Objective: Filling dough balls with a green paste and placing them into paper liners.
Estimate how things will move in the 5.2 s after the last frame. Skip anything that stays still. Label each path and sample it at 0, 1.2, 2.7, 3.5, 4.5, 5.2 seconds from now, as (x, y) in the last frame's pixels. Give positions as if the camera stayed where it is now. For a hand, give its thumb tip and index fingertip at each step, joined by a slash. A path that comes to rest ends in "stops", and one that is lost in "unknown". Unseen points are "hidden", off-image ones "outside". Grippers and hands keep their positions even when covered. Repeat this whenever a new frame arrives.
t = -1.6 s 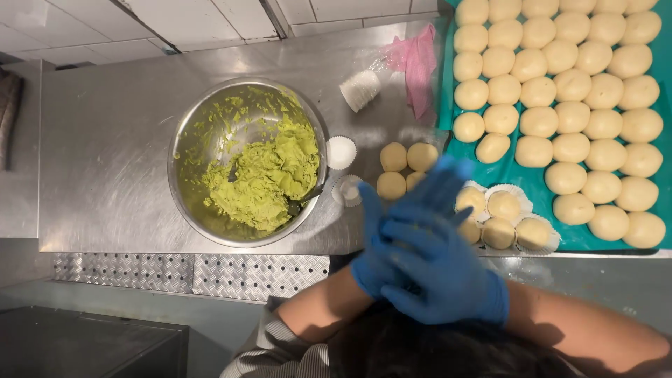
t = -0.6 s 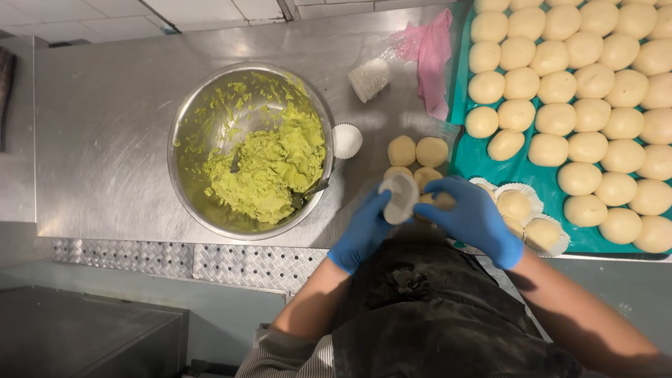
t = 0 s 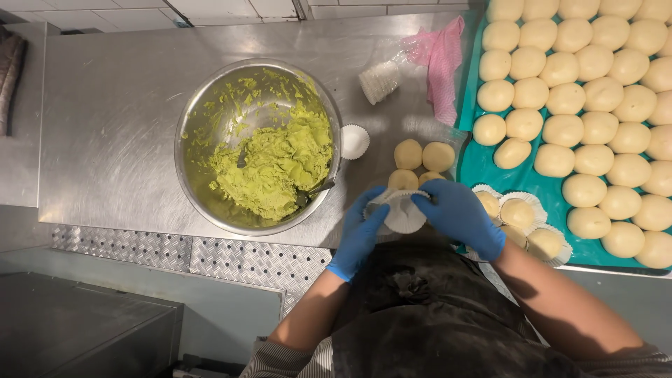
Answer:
filled dough ball: hidden (445, 203) (600, 193) (590, 200) hidden (580, 213)
white paper liner: (400, 207) (447, 200) (600, 188) (588, 199) (564, 205) (564, 205)
small stack of white paper liners: (404, 215) (371, 209) stops
pale dough ball: (589, 223) (589, 223) (589, 223) (589, 223) (527, 223) (460, 225)
left hand: (387, 205)/(383, 188) (429, 189)/(445, 179) (562, 210)/(561, 205) (577, 204)/(585, 187) (515, 243)/(537, 206) (464, 225)/(468, 205)
right hand: (416, 193)/(429, 202) (443, 204)/(449, 175) (611, 191)/(625, 194) (641, 212)/(657, 201) (582, 214)/(578, 201) (470, 235)/(485, 196)

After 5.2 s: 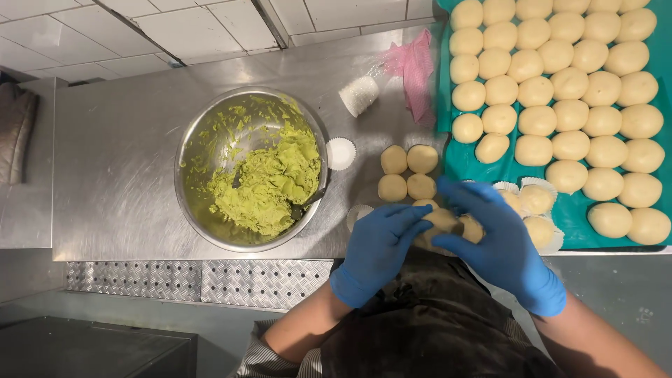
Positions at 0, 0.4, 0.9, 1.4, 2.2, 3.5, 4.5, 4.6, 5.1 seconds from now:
pale dough ball: (440, 225) (444, 229) (449, 221) (453, 223) (452, 229) (451, 236) (413, 236) (402, 236) (225, 254)
left hand: (428, 222)/(430, 203) (429, 226)/(431, 207) (436, 224)/(437, 200) (442, 225)/(436, 201) (443, 232)/(438, 203) (432, 231)/(433, 213) (389, 236)/(403, 213) (374, 237)/(381, 216) (182, 267)/(186, 249)
right hand: (436, 232)/(445, 193) (436, 231)/(452, 183) (447, 220)/(446, 200) (451, 216)/(453, 196) (456, 222)/(457, 208) (446, 256)/(441, 202) (423, 224)/(419, 212) (407, 223)/(401, 214) (287, 206)/(296, 191)

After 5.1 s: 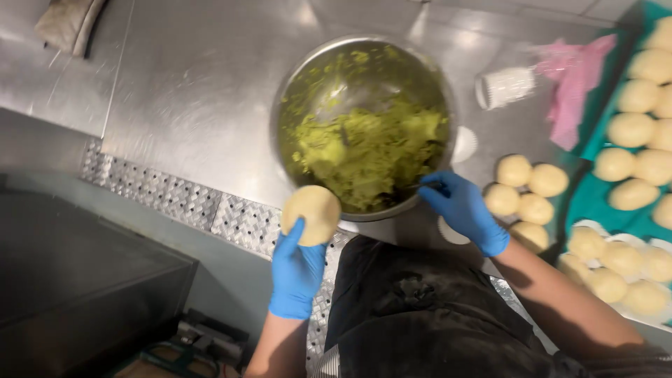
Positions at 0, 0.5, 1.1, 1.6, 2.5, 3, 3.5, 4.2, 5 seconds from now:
pale dough ball: (311, 215) (288, 191) (294, 193) (296, 192) (301, 187) (300, 185) (301, 185) (306, 177) (315, 170)
metal spoon: (414, 190) (403, 196) (383, 212) (391, 197) (394, 202) (398, 197) (414, 190) (410, 186) (380, 185)
left hand: (301, 220)/(301, 201) (268, 195)/(285, 182) (276, 192)/(297, 183) (276, 190)/(299, 181) (283, 183)/(303, 176) (283, 182)/(303, 174) (280, 183)/(300, 175) (290, 172)/(309, 164) (299, 169)/(320, 158)
right hand: (419, 195)/(426, 181) (407, 223)/(401, 206) (370, 237)/(365, 217) (379, 191)/(379, 190) (391, 207)/(383, 198) (394, 190)/(391, 190) (414, 166)/(403, 178) (424, 159)/(407, 168) (409, 214)/(397, 213)

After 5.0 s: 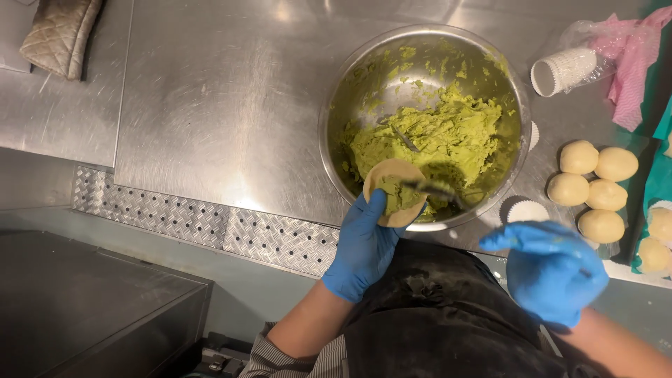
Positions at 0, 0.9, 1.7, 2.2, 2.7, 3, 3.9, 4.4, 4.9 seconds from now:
pale dough ball: (395, 193) (404, 216) outside outside outside outside outside outside outside
metal spoon: (441, 193) (474, 211) (434, 207) stops
left hand: (378, 195)/(394, 177) (382, 211)/(402, 199) outside outside outside outside outside outside outside
right hand: (540, 242)/(521, 241) (495, 212)/(508, 181) outside outside outside outside outside outside outside

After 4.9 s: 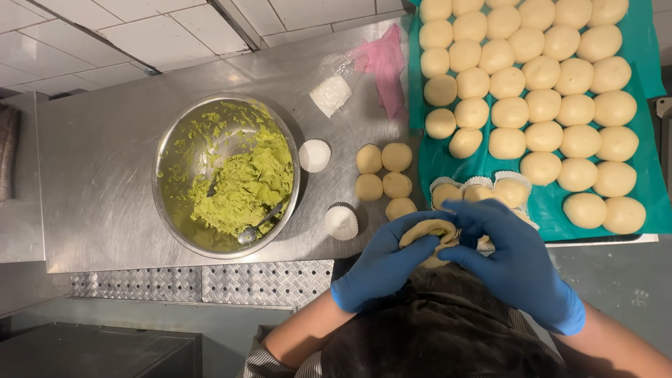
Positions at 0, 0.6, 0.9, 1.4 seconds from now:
left hand: (428, 247)/(448, 220) (437, 238)/(457, 222) (414, 240)/(444, 205) (421, 236)/(444, 214)
right hand: (444, 254)/(452, 215) (447, 255)/(449, 245) (452, 238)/(456, 228) (448, 265)/(441, 252)

